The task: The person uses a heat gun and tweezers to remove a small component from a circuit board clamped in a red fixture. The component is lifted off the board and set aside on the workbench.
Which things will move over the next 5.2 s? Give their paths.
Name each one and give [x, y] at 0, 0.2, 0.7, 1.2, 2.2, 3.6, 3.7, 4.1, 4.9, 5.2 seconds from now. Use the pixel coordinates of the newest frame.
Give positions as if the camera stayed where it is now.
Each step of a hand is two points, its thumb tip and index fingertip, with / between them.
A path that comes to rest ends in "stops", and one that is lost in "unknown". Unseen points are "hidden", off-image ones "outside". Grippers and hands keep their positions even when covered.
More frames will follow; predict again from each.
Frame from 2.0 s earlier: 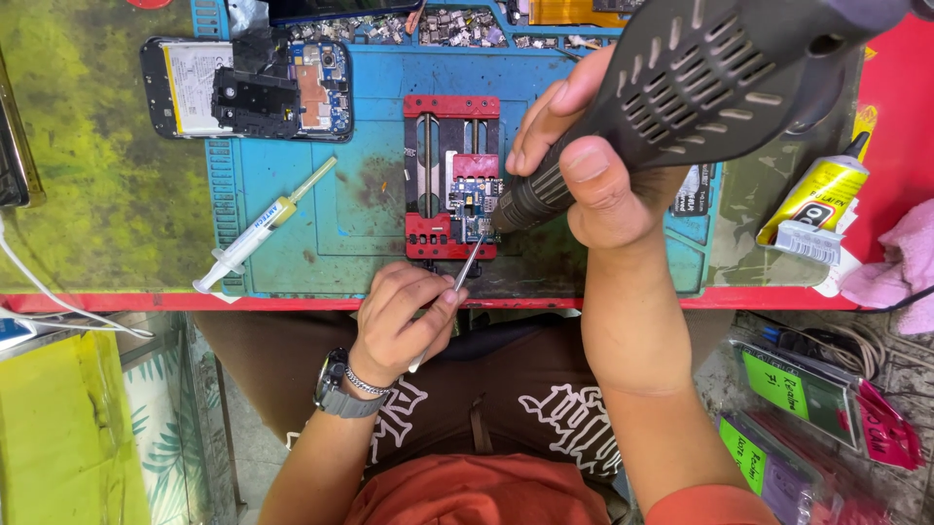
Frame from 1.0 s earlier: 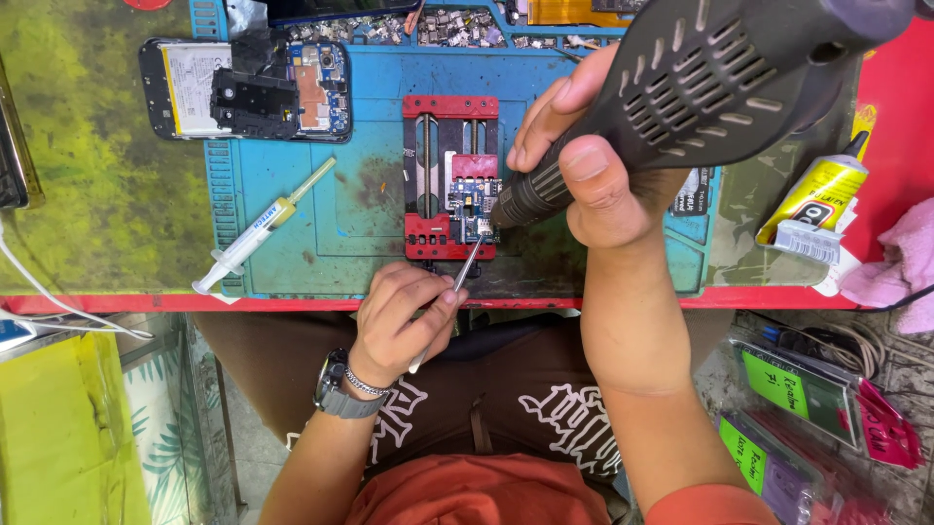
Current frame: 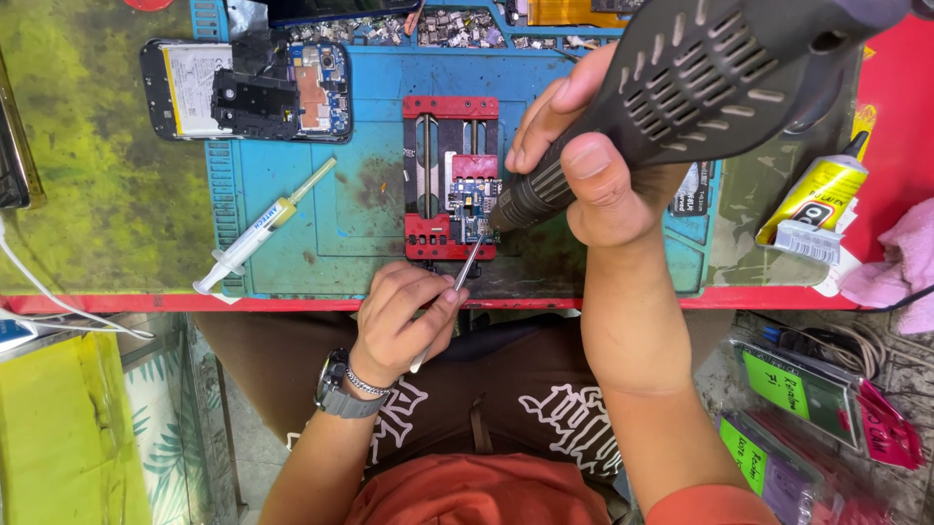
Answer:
black heat gun: [670, 99] [672, 101] [682, 97] [682, 98] [709, 79] [678, 76] [681, 72] [674, 61] [687, 57] [757, 81]
metal tweezers: [450, 302] [450, 302] [449, 302] [449, 302] [429, 297] [333, 305] [325, 302] [343, 284] [340, 292] [306, 331]
small metal component: [483, 227] [483, 227] [483, 227] [483, 227] [472, 219] [401, 238] [397, 237] [416, 223] stops
left hand: [462, 288]/[449, 299] [462, 289]/[449, 299] [461, 289]/[450, 297] [460, 290]/[450, 302] [442, 291]/[430, 293] [341, 299]/[328, 312] [338, 292]/[324, 303] [358, 270]/[350, 282] [355, 277]/[346, 290] [317, 327]/[303, 324]
right hand: [574, 140]/[568, 97] [574, 143]/[570, 97] [583, 141]/[577, 96] [581, 141]/[580, 95] [680, 68]/[629, 49] [631, 70]/[602, 49] [653, 64]/[613, 47] [651, 54]/[617, 39] [677, 50]/[634, 33] [835, 65]/[708, 33]

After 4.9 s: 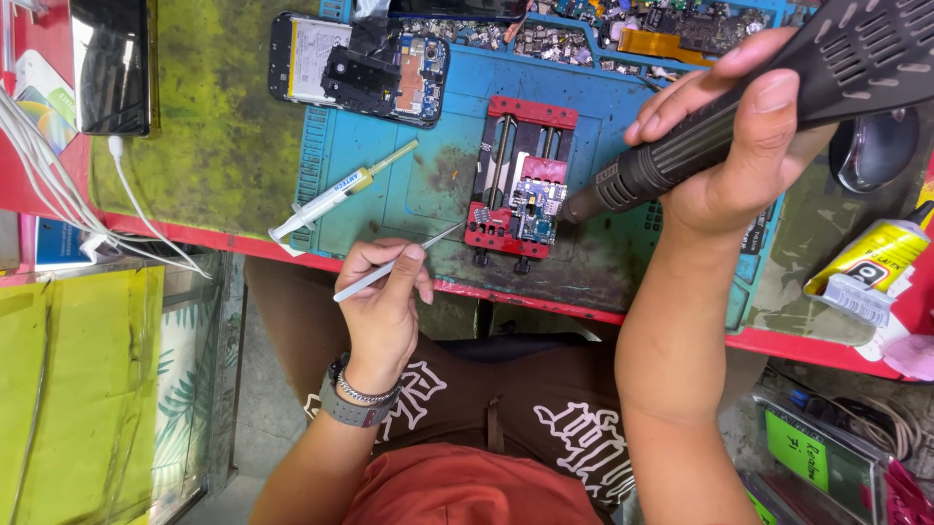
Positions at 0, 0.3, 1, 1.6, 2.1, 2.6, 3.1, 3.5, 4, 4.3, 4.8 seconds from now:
black heat gun: [781, 90] [844, 120] [858, 434] outside hidden hidden hidden hidden hidden hidden hidden
metal tweezers: [398, 262] [362, 291] [339, 327] [387, 253] [402, 226] [421, 211] [388, 228] [385, 234] [386, 232] [386, 230] [389, 225]
left hand: [414, 252]/[404, 262] [372, 290]/[360, 284] [357, 327]/[352, 311] [406, 253]/[397, 237] [420, 225]/[417, 212] [429, 188]/[425, 177] [401, 223]/[401, 210] [391, 228]/[396, 220] [395, 228]/[397, 217] [396, 224]/[396, 213] [398, 221]/[399, 211]
right hand: [776, 80]/[732, 65] [923, 113]/[804, 73] outside outside unknown

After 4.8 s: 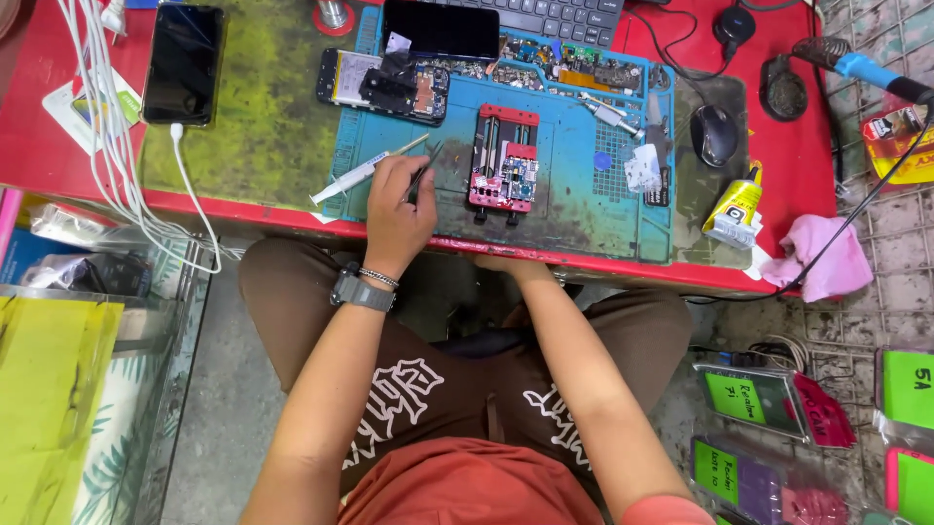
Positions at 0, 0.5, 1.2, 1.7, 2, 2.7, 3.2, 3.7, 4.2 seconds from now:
right hand: [462, 259]/[471, 255] [472, 274]/[490, 261] [472, 284]/[493, 251] [466, 271]/[487, 244] [477, 263]/[491, 248] [479, 266]/[491, 250] [477, 266]/[491, 250] [477, 263]/[490, 249] [474, 266]/[490, 260]

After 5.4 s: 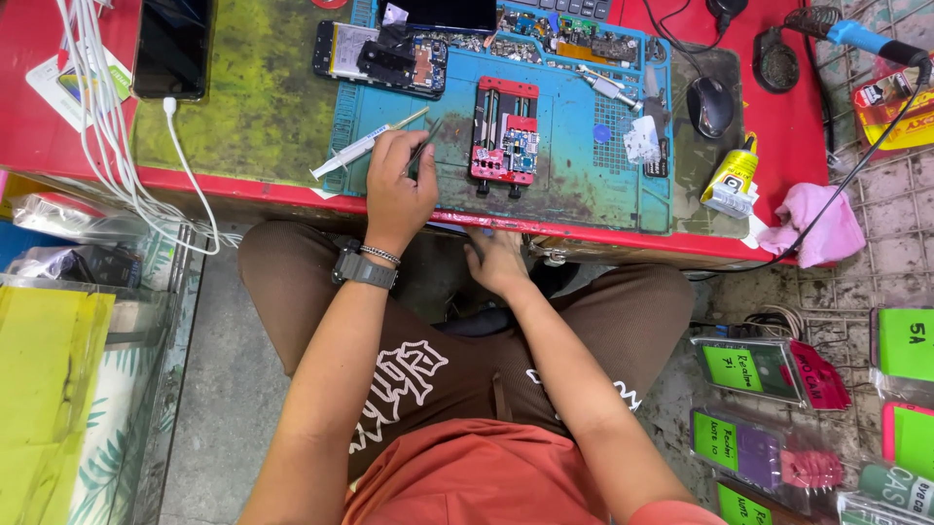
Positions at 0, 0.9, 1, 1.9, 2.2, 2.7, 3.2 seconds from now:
metal tweezers: [422, 149] [421, 149] [420, 150] [424, 150] [421, 146] [400, 172] [404, 165]
left hand: [429, 144]/[429, 138] [427, 144]/[429, 137] [427, 143]/[429, 137] [432, 144]/[434, 135] [431, 143]/[429, 134] [407, 173]/[405, 166] [413, 170]/[409, 163]
right hand: [467, 251]/[468, 228] [474, 244]/[493, 218] [476, 244]/[495, 219] [420, 344]/[425, 340] [439, 337]/[439, 325] [451, 327]/[452, 315] [454, 319]/[455, 312]

